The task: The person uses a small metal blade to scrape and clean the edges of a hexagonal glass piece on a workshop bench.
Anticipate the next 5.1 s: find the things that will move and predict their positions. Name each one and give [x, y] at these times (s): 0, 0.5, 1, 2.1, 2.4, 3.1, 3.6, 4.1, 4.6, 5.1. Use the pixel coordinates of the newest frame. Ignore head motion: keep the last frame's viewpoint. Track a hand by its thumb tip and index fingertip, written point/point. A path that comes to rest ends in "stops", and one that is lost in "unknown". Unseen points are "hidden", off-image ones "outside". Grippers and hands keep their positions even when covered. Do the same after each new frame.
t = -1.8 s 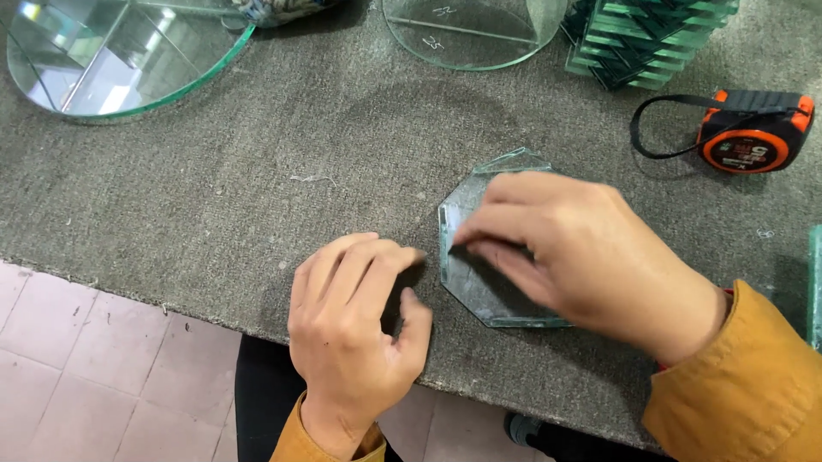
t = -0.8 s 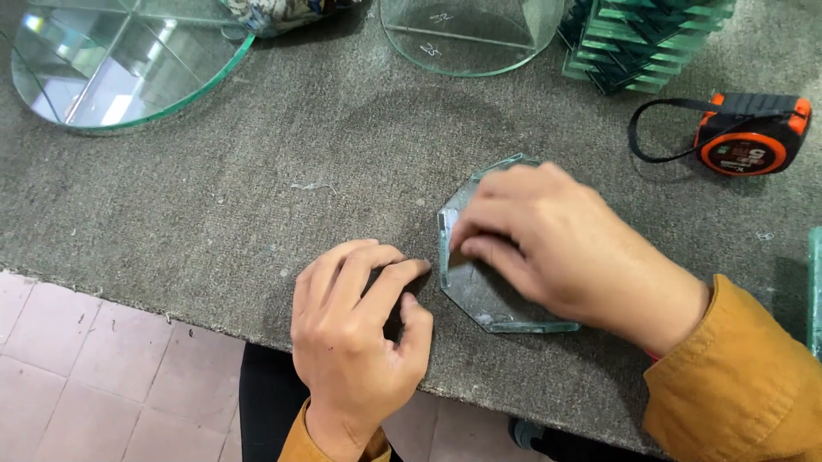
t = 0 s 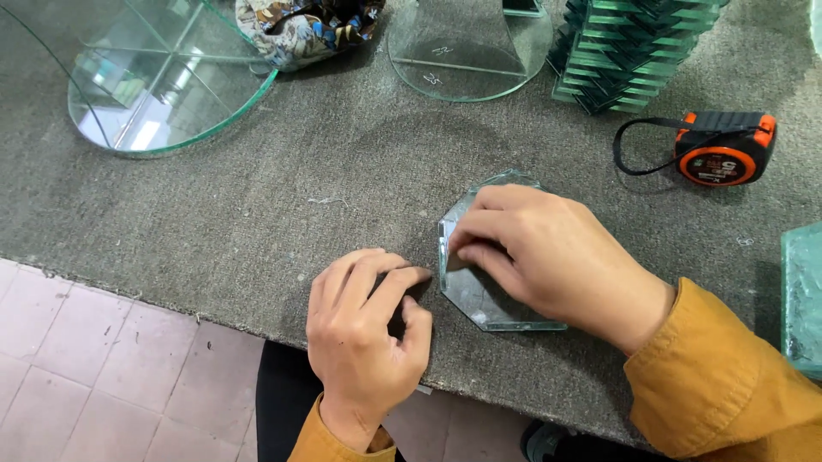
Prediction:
small metal blade: [456, 262] [457, 285] [460, 276] [484, 241] [493, 218] [470, 243] [492, 214] [474, 250] [458, 239] [456, 266]
left hand: [404, 299]/[425, 280] [403, 299]/[423, 281] [400, 303]/[417, 294] [464, 337]/[458, 296] [457, 336]/[467, 276] [482, 251]/[465, 257] [443, 339]/[457, 282] [426, 339]/[430, 334] [414, 292]/[423, 237] [411, 294]/[431, 255]
right hand: [459, 256]/[461, 257] [460, 276]/[462, 279] [463, 269]/[474, 271] [496, 235]/[504, 239] [508, 209]/[511, 210] [482, 234]/[483, 241] [506, 208]/[508, 211] [484, 241]/[488, 243] [468, 236]/[469, 237] [463, 255]/[472, 261]

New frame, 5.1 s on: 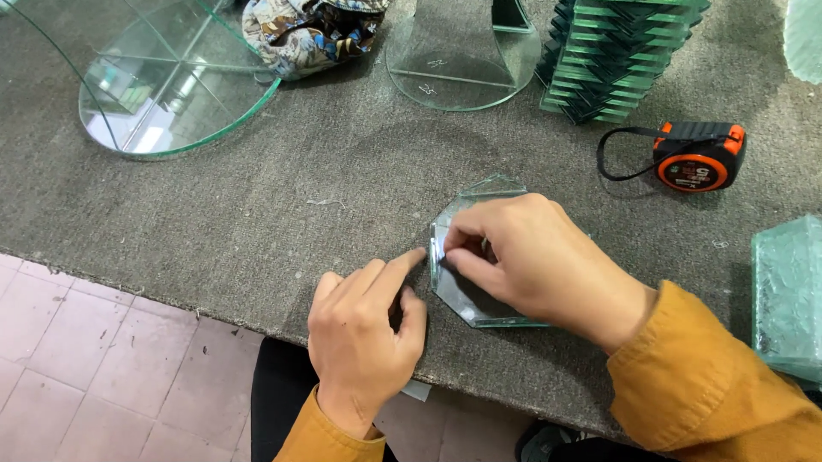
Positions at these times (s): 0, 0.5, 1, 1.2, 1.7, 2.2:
small metal blade: [446, 262] [467, 216] [445, 225] [445, 230] [453, 231] hidden
left hand: [403, 287]/[423, 251] [446, 282]/[419, 242] [441, 277]/[428, 238] [439, 277]/[428, 238] [413, 281]/[432, 247] [433, 297]/[441, 231]
right hand: [452, 252]/[461, 258] [471, 213]/[468, 213] [451, 223]/[451, 225] [452, 224]/[451, 229] [463, 231]/[453, 230] [561, 315]/[545, 276]

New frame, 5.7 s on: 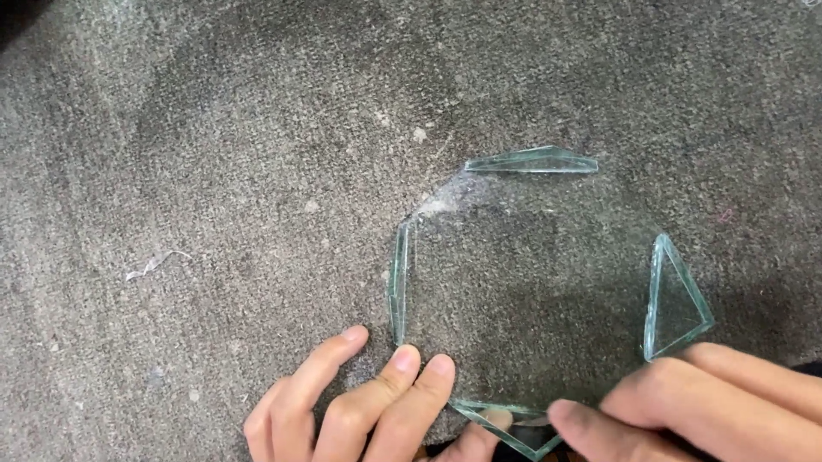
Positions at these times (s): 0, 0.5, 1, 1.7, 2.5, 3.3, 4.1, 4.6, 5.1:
polygonal glass piece with upright triangular sides: [529, 290] [525, 287] [519, 271] [443, 220] [443, 209] [445, 215] [443, 213] [441, 212] [435, 220]
small metal blade: hidden hidden hidden [357, 205] [328, 177] [335, 200] [340, 220] [342, 219] [350, 234]
left hand: [474, 405]/[441, 362] [467, 395]/[433, 350] [394, 333]/[389, 309] [242, 123]/[265, 115] [303, 212]/[315, 187] [322, 201]/[308, 192] [321, 202]/[318, 177] [321, 201]/[318, 174] [321, 205]/[330, 157]

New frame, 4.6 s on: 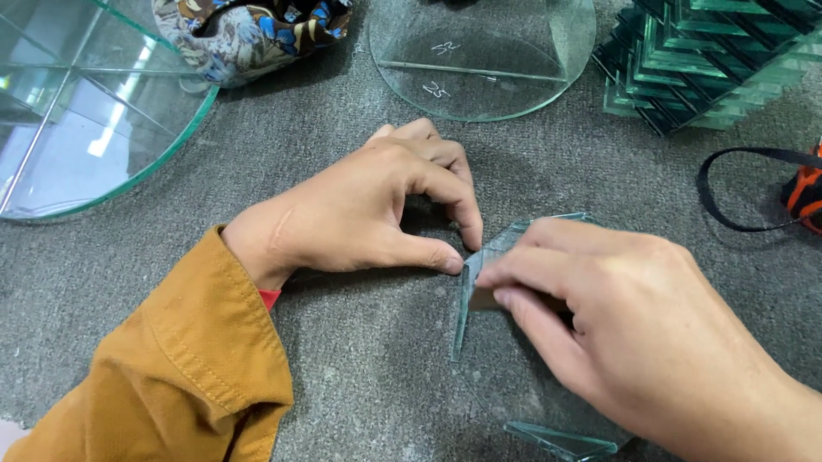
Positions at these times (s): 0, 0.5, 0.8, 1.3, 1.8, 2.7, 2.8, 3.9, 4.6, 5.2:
small metal blade: [483, 298] [481, 312] [481, 306] [480, 329] [483, 320] [483, 320] [483, 320] [478, 349] [484, 310] [490, 282]
left hand: [464, 275]/[473, 255] [464, 278]/[490, 249] [464, 282]/[483, 263] [466, 281]/[477, 271] [468, 279]/[478, 273] [469, 277]/[478, 272] stops
right hand: [500, 295]/[475, 290] [497, 306]/[479, 304] [497, 307]/[480, 305] [500, 320]/[482, 320] [500, 329]/[481, 327] [502, 322]/[485, 325] [502, 321]/[486, 324] [500, 343]/[481, 340] [501, 313]/[484, 309] [509, 287]/[495, 288]

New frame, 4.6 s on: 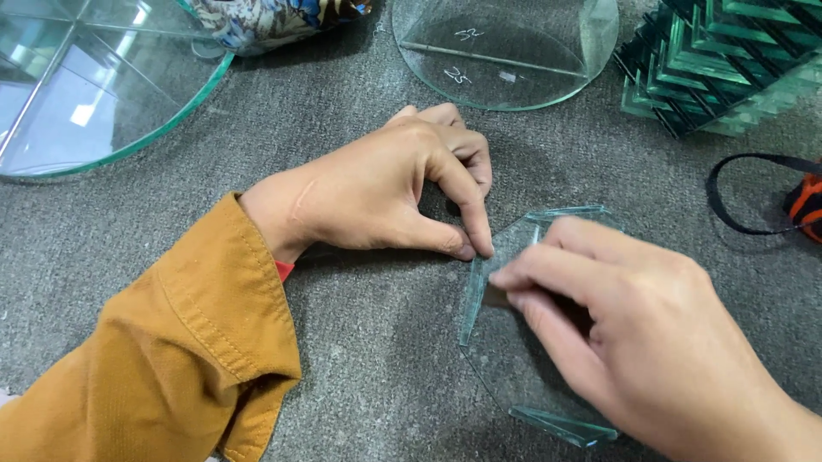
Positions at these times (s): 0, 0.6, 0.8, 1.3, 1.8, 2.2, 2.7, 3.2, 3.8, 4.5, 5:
small metal blade: [496, 294] [503, 267] [499, 266] [509, 255] [558, 220] [558, 227] [502, 243] [500, 251] [495, 245] [526, 225] [511, 247]
left hand: [478, 261]/[490, 257] [478, 261]/[488, 252] [478, 259]/[484, 254] [475, 261]/[477, 251] [521, 263]/[477, 227] [513, 186]/[482, 193] [488, 217]/[485, 224] [473, 243]/[490, 230] [472, 242]/[489, 228] [519, 246]/[498, 230] [491, 241]/[458, 220]
right hand: [513, 298]/[496, 294] [522, 273]/[508, 274] [519, 271]/[504, 273] [537, 253]/[526, 258] [592, 218]/[576, 216] [573, 237]/[557, 235] [517, 252]/[515, 251] [518, 258]/[511, 258] [515, 253]/[513, 251] [545, 228]/[543, 226] [530, 251]/[525, 253]

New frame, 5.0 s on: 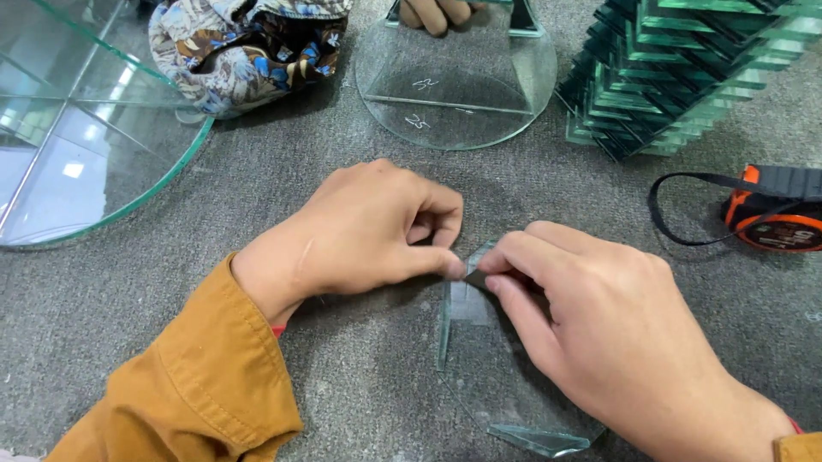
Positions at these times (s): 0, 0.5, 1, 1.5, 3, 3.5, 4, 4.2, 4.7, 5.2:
small metal blade: [475, 277] [459, 278] [458, 275] [462, 274] [457, 282] [457, 284] [457, 284] [459, 289] [461, 280] [457, 278]
left hand: [461, 272]/[427, 255] [448, 259]/[441, 251] [447, 270]/[465, 255] stops
right hand: [492, 281]/[489, 282] [474, 281]/[470, 275] [477, 279]/[471, 274] [478, 279]/[471, 276] [469, 285]/[466, 282] [470, 287]/[471, 285] [470, 288]/[476, 291] [469, 289]/[477, 293] [472, 285]/[473, 283] [470, 283]/[471, 281]

